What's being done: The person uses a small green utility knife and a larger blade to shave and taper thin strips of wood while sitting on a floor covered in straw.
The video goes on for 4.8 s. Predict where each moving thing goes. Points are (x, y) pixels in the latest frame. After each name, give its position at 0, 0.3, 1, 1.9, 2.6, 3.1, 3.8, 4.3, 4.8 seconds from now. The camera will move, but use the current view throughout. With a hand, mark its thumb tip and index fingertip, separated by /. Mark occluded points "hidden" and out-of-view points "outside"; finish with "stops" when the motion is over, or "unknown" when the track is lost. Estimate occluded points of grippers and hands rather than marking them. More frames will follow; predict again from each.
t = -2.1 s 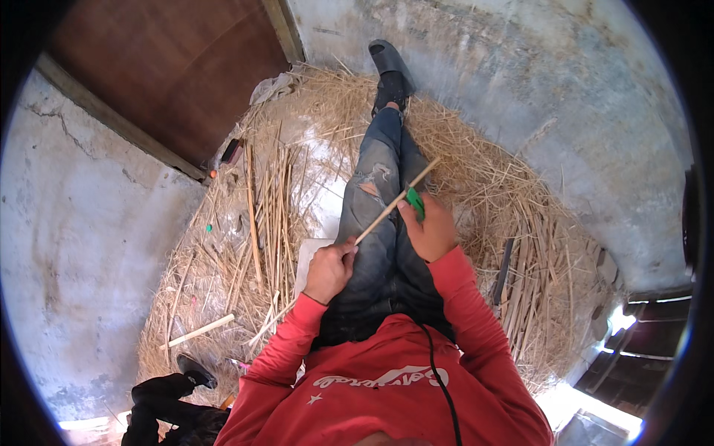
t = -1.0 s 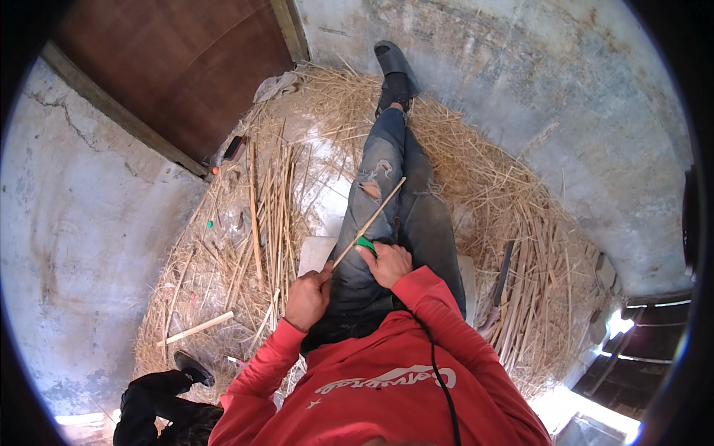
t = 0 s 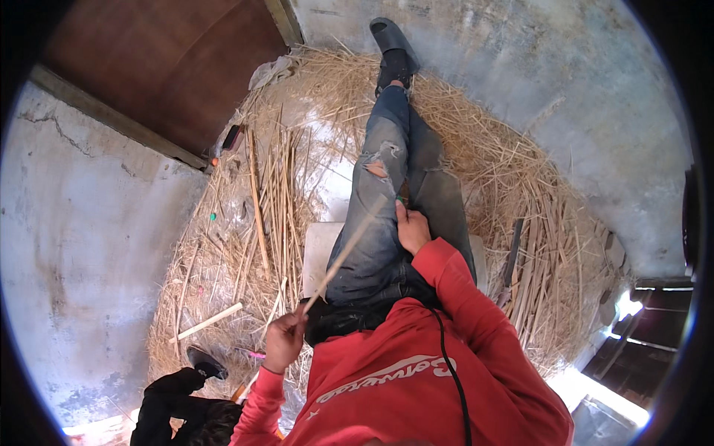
thin wooden strip: (326, 281) (330, 228) (361, 215) (351, 206) (344, 216) (352, 191) (343, 193) (338, 200) (332, 194)
green utility knife: (403, 202) (426, 191) (443, 134) (488, 108) (440, 125) (358, 212) (367, 174) (365, 176) (349, 174)
left hand: (304, 319)/(305, 308) (320, 264)/(321, 248) (347, 246)/(349, 231) (331, 245)/(329, 230) (320, 250)/(318, 237) (341, 225)/(340, 209) (334, 225)/(332, 210) (329, 229)/(326, 215) (324, 228)/(323, 215)
right hand: (397, 202)/(401, 221) (418, 197)/(414, 214) (416, 135)/(417, 135) (463, 96)/(464, 102) (430, 131)/(441, 153) (353, 218)/(375, 222) (355, 181)/(368, 174) (353, 187)/(376, 186) (342, 181)/(345, 204)

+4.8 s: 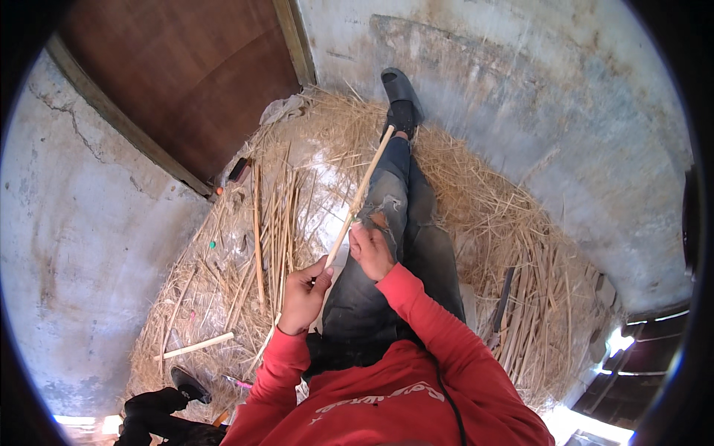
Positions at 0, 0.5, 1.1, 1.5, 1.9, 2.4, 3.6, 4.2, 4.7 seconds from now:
thin wooden strip: (339, 240) (340, 235) (349, 233) (354, 238) (346, 244) (359, 242) (361, 242) (374, 236) (406, 231)
green utility knife: (357, 222) (364, 214) (401, 228) (399, 227) (467, 177) (407, 219) (477, 199) (496, 212) (494, 257)
left hand: (329, 270)/(329, 258) (330, 267)/(326, 254) (335, 267)/(331, 253) (338, 271)/(334, 258) (328, 277)/(326, 265) (340, 270)/(340, 259) (344, 269)/(346, 258) (355, 266)/(365, 258) (389, 256)/(380, 235)
right hand: (350, 228)/(350, 250) (357, 220)/(369, 229) (368, 234)/(385, 217) (381, 221)/(378, 209) (435, 174)/(432, 178) (379, 225)/(392, 225) (450, 194)/(451, 197) (480, 213)/(480, 208) (487, 212)/(476, 213)

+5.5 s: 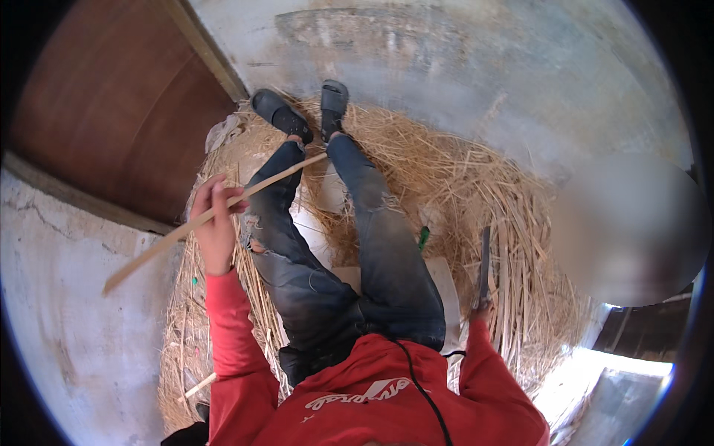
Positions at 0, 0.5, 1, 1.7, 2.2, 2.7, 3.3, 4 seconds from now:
thin wooden strip: (226, 204) (271, 165) (283, 133) (273, 134) (264, 145) (271, 136) stops
large dark machete: (484, 271) (476, 233) (335, 179) (339, 128) (343, 130) (352, 134) (345, 139) (340, 175)
left hand: (220, 184)/(228, 175) (284, 156)/(288, 151) (290, 129)/(290, 120) (290, 129)/(289, 123) (278, 137)/(277, 130) (284, 131)/(284, 126) stops
right hand: (474, 304)/(485, 297) (477, 264)/(486, 262) (345, 206)/(350, 204) (355, 171)/(347, 184) (357, 177)/(351, 189) (359, 184)/(351, 196) (345, 208)/(341, 217) (347, 210)/(343, 221)

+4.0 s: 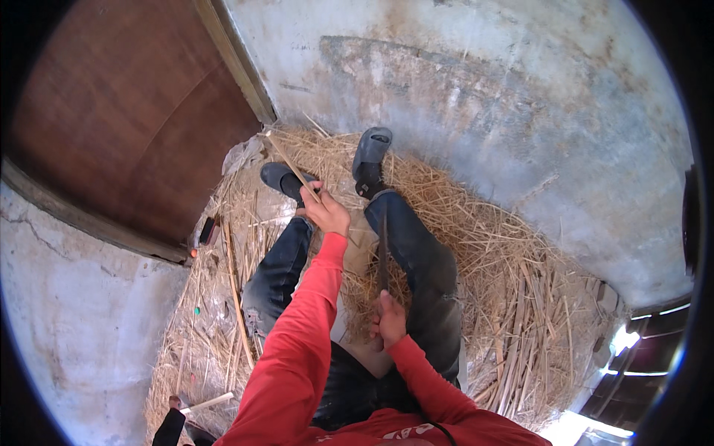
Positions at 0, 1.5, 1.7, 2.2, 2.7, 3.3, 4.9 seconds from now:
thin wooden strip: (314, 194) (297, 219) (314, 208) (331, 202) (332, 204) (323, 204) (305, 205)
large dark machete: (384, 265) (405, 237) (375, 282) (370, 292) (376, 289) (373, 295) (364, 282)
left hand: (322, 190)/(318, 183) (309, 202)/(328, 211) (324, 194)/(343, 210) (333, 193)/(345, 218) (343, 196)/(348, 222) (335, 194)/(340, 222) (306, 208)/(326, 222)
right hand: (383, 294)/(376, 302) (395, 293)/(387, 297) (380, 300)/(376, 306) (378, 311)/(375, 320) (377, 306)/(373, 312) (372, 314)/(370, 324) (377, 301)/(370, 312)

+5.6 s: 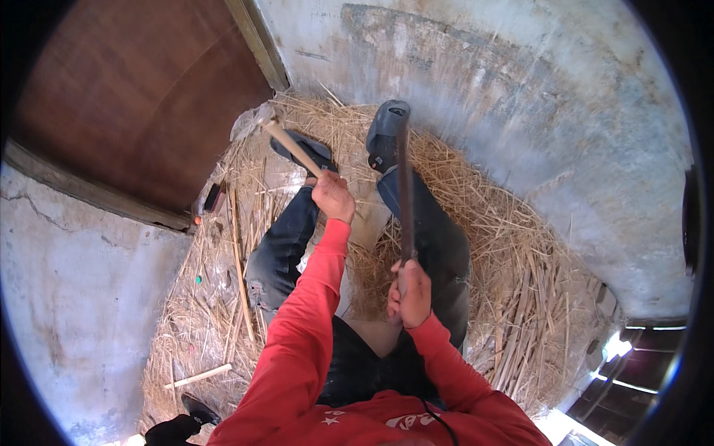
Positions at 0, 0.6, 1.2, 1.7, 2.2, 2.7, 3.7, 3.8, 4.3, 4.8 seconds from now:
thin wooden strip: (318, 173) (316, 163) (322, 162) (315, 165) (314, 164) (309, 163) (291, 182) (288, 184) (298, 185) (289, 188)
large dark machete: (406, 212) (435, 206) (370, 264) (369, 254) (366, 266) (370, 261) (350, 264) (351, 266) (368, 254) (375, 256)
left hand: (319, 177)/(337, 187) (318, 164)/(336, 176) (325, 165)/(341, 175) (313, 166)/(333, 179) (311, 163)/(330, 178) (312, 162)/(330, 172) (294, 177)/(312, 183) (292, 177)/(310, 184) (302, 184)/(321, 194) (290, 179)/(311, 192)
right hand: (412, 262)/(396, 270) (409, 270)/(395, 270) (374, 282)/(369, 292) (374, 280)/(368, 289) (369, 283)/(365, 291) (370, 287)/(363, 297) (356, 286)/(359, 287) (356, 285)/(359, 286) (370, 276)/(370, 286) (375, 282)/(369, 294)

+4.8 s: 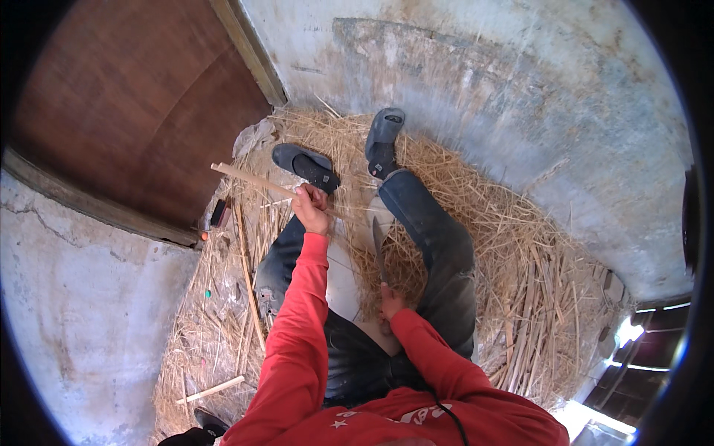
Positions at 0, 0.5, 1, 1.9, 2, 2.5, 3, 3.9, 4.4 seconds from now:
thin wooden strip: (293, 195) (297, 191) (319, 159) (315, 163) (304, 171) (329, 203) (453, 157) (356, 175) (345, 176)
large dark machete: (380, 259) (378, 256) (379, 251) (381, 260) (390, 265) (494, 139) (590, 113) (410, 180) (457, 176)
left hand: (294, 186)/(315, 198) (288, 189)/(315, 187) (327, 160)/(332, 163) (325, 162)/(328, 167) (307, 165)/(312, 169) (221, 241)/(232, 235) (357, 226)/(366, 221) (351, 143)/(350, 135) (338, 134)/(331, 132)
right hand: (382, 284)/(377, 297) (380, 285)/(382, 296) (383, 274)/(379, 286) (382, 285)/(383, 295) (383, 292)/(384, 301) (433, 183)/(448, 178) (512, 121)/(525, 122) (425, 245)/(414, 257) (460, 258)/(430, 264)

